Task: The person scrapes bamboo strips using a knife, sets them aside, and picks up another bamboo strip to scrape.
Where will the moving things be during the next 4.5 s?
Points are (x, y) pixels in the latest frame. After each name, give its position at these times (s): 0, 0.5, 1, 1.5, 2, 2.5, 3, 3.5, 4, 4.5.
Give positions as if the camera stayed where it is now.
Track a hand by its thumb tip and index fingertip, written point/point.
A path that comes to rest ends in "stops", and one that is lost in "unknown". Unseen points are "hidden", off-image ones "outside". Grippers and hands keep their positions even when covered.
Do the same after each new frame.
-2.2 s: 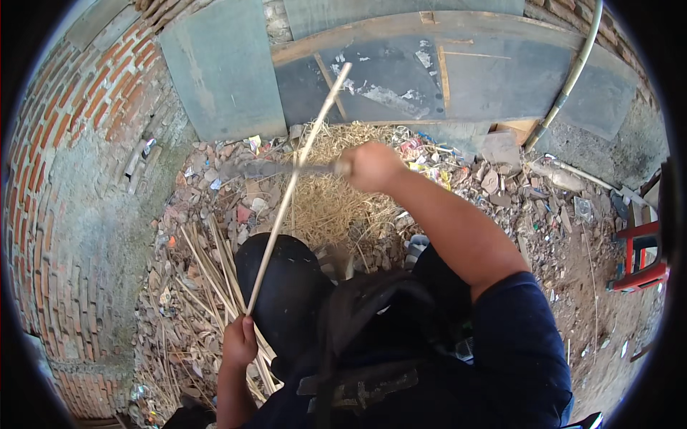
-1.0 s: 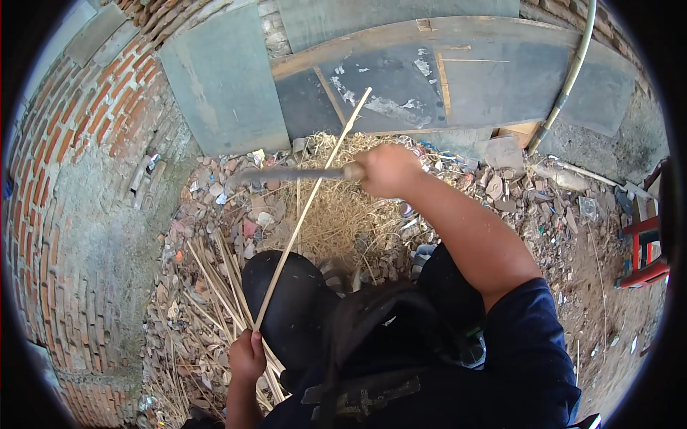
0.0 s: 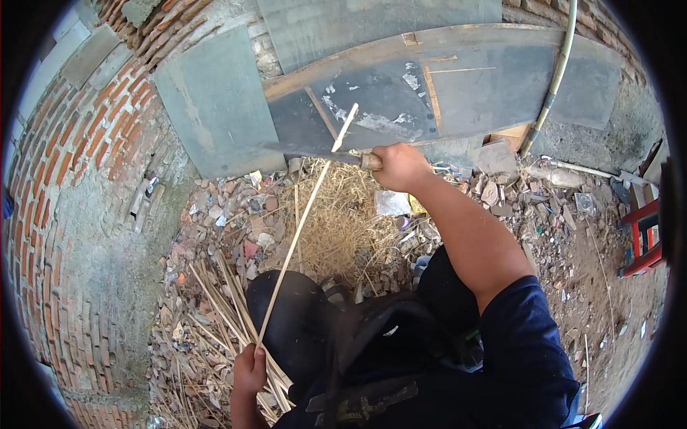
long pale bamboo strip: (301, 225) (301, 227) (301, 232) (300, 234) (296, 223) (303, 224) (300, 234) (300, 237) (308, 242) (309, 234)
long knife with wooden handle: (327, 154) (334, 154) (323, 163) (381, 102) (297, 198) (294, 228) (291, 233) (287, 241) (291, 231) (294, 230)
right hand: (380, 172)/(379, 163) (387, 167)/(385, 160) (383, 170)/(382, 163) (413, 146)/(415, 140) (361, 193)/(359, 188) (355, 213)/(352, 207) (351, 218)/(349, 213) (345, 228)/(345, 222) (351, 219)/(352, 217) (353, 218)/(353, 213)

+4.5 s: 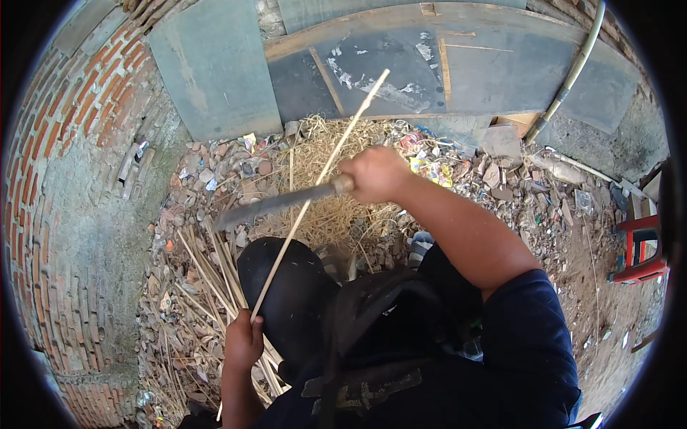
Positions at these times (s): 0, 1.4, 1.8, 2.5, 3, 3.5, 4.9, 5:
long pale bamboo strip: (307, 203) (293, 194) (295, 193) (293, 193) (288, 187) (300, 202) (315, 196) (311, 195)
long knife with wooden handle: (292, 197) (294, 168) (279, 199) (296, 159) (301, 133) (316, 157) (308, 176) (298, 191)
left hand: (259, 317)/(254, 322) (258, 316)/(253, 325) (258, 319)/(253, 328) (257, 320)/(253, 329) (255, 320)/(253, 330) (254, 330)/(254, 336) (259, 322)/(257, 335) (258, 322)/(258, 335)
right hand: (356, 188)/(356, 183) (349, 174)/(350, 169) (343, 188)/(343, 180) (357, 173)/(356, 168) (363, 158)/(367, 149) (380, 162)/(379, 149) (376, 175)/(374, 168) (368, 186)/(365, 178)

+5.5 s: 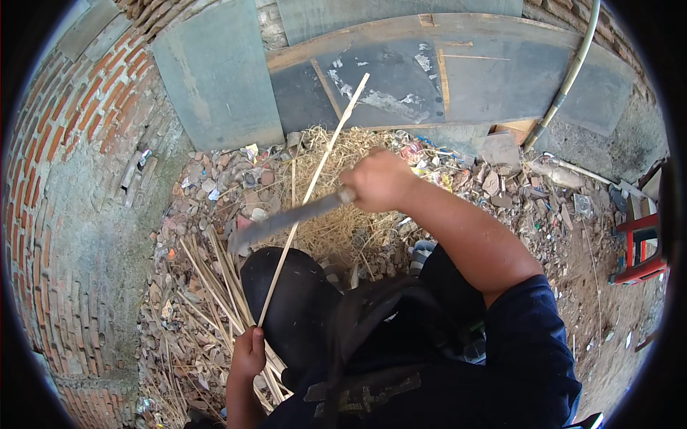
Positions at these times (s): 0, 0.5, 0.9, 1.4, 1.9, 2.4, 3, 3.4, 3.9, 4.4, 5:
long pale bamboo strip: (305, 201) (300, 201) (296, 201) (314, 212) (309, 217) (307, 213) (307, 206) (309, 212) (311, 209) (310, 211) (310, 204)
long knife with wooden handle: (297, 213) (300, 199) (317, 146) (310, 183) (300, 206) (294, 220) (295, 204) (291, 238) (295, 228) (301, 200) (301, 222)
left hand: (259, 327)/(262, 342) (255, 328)/(261, 346) (252, 327)/(258, 349) (265, 338)/(266, 353) (269, 338)/(267, 347) stops
right hand: (359, 192)/(361, 188) (359, 190)/(363, 185) (373, 165)/(375, 161) (374, 189)/(370, 183) (363, 202)/(362, 197) (356, 207)/(356, 202) (361, 198)/(361, 193) (353, 205)/(352, 202) (356, 200)/(354, 198) (358, 189)/(363, 187) (361, 192)/(358, 186)

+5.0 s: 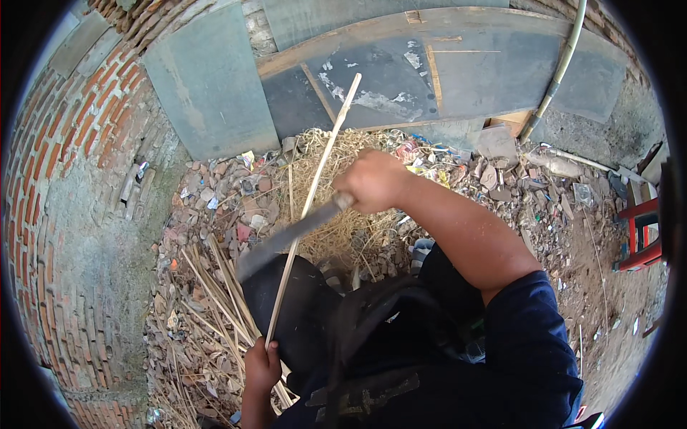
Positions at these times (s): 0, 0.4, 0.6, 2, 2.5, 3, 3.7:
long knife with wooden handle: (297, 228) (315, 156) (303, 223) (325, 140) (326, 131) (334, 115) (354, 100)
right hand: (355, 195)/(352, 189) (375, 160)/(370, 155) (362, 184)/(357, 180) (382, 150)/(377, 143) (377, 155)/(375, 146) (385, 151)/(383, 140) (400, 133)/(401, 122)

